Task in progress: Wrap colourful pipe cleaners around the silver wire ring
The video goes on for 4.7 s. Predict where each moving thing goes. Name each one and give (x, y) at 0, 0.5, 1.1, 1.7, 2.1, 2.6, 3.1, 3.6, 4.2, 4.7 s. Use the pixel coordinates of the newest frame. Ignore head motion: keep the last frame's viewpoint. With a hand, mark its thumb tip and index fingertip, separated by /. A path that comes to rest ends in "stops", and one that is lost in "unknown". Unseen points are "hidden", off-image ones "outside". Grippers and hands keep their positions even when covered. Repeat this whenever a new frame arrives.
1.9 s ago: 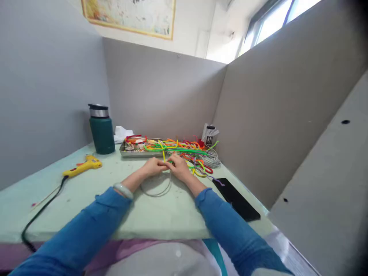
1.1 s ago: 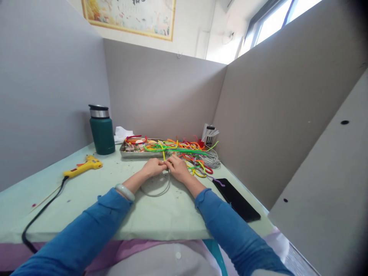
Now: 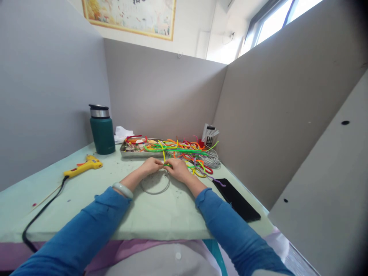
left hand: (167, 167)/(163, 170) (168, 167)/(165, 170) (169, 166)/(164, 171) (167, 165)/(164, 169) (168, 166)/(163, 171) (169, 168)/(162, 172) (168, 161)/(161, 167) (165, 159)/(160, 165) (166, 162)/(164, 164) (168, 163)/(166, 165)
right hand: (165, 167)/(165, 166) (167, 163)/(166, 164) (168, 162)/(167, 165) (168, 163)/(166, 163) (168, 162)/(168, 165) (168, 161)/(168, 165) (169, 158)/(169, 165) (171, 156)/(172, 152) (170, 164)/(165, 160) (166, 163)/(166, 162)

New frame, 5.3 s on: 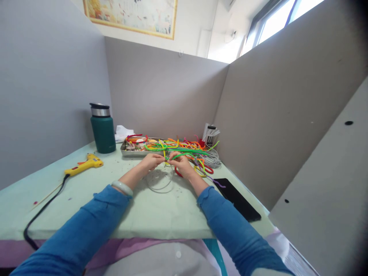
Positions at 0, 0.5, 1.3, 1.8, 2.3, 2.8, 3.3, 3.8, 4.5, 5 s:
right hand: (169, 160)/(171, 160) (167, 161)/(165, 160) (166, 163)/(165, 163) (167, 162)/(166, 161) (167, 162)/(166, 163) (169, 158)/(170, 162) (167, 163)/(165, 160) (168, 163)/(167, 162) (166, 162)/(166, 161) (164, 166)/(163, 166)

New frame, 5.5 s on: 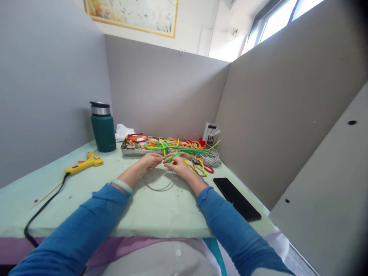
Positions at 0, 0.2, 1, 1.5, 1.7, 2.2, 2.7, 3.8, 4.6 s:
left hand: (166, 159)/(164, 160) (166, 158)/(163, 159) (166, 159)/(162, 161) (166, 160)/(165, 159) (166, 160)/(164, 160) (168, 164)/(166, 162) (172, 165)/(166, 164) (161, 155)/(162, 157) (161, 156)/(161, 158)

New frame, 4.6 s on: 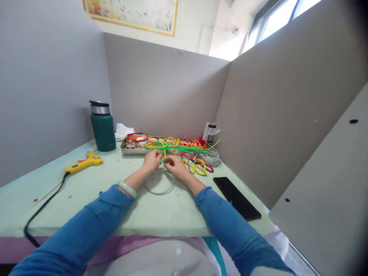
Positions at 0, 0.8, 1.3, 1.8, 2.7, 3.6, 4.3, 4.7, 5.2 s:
silver wire ring: (159, 179) (162, 177) (162, 176) (161, 175) (160, 171) (159, 171) (158, 171) stops
left hand: (161, 156)/(161, 157) (167, 159)/(167, 158) (166, 161)/(166, 160) (165, 158)/(164, 160) (167, 161)/(166, 164) (167, 160)/(167, 162) (167, 161)/(165, 164) (166, 163)/(164, 168) (166, 165)/(166, 166)

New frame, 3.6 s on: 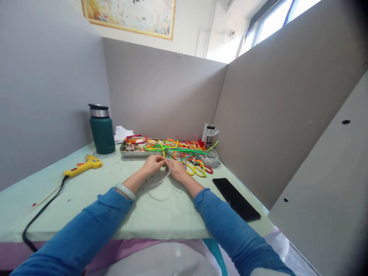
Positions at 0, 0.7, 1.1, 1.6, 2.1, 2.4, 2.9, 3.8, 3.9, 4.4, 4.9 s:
left hand: (166, 162)/(166, 164) (166, 163)/(164, 166) (165, 165)/(164, 170) (165, 167)/(165, 168) (165, 168)/(165, 168) (165, 168)/(164, 168) (164, 166)/(163, 170) stops

